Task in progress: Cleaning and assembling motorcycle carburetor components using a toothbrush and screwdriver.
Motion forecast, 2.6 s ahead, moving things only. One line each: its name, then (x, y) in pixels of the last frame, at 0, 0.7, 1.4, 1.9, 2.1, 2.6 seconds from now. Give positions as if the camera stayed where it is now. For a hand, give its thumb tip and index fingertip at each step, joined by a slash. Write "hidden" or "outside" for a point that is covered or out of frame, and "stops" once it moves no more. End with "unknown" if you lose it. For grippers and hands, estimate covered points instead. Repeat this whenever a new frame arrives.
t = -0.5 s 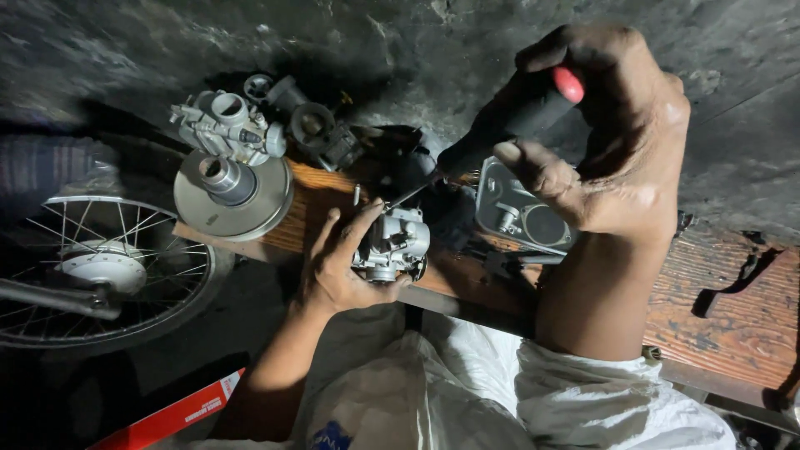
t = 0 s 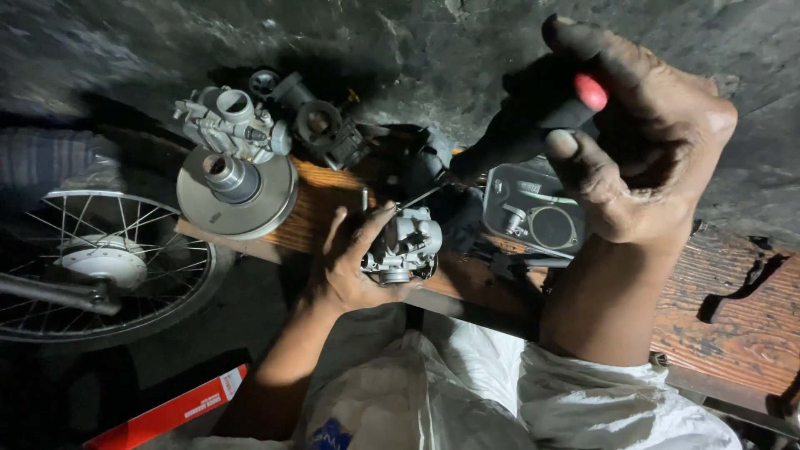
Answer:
right hand: (553, 134)/(563, 38) (544, 147)/(558, 24) (525, 141)/(554, 37) (535, 134)/(547, 38) (522, 139)/(545, 48) (518, 149)/(541, 63)

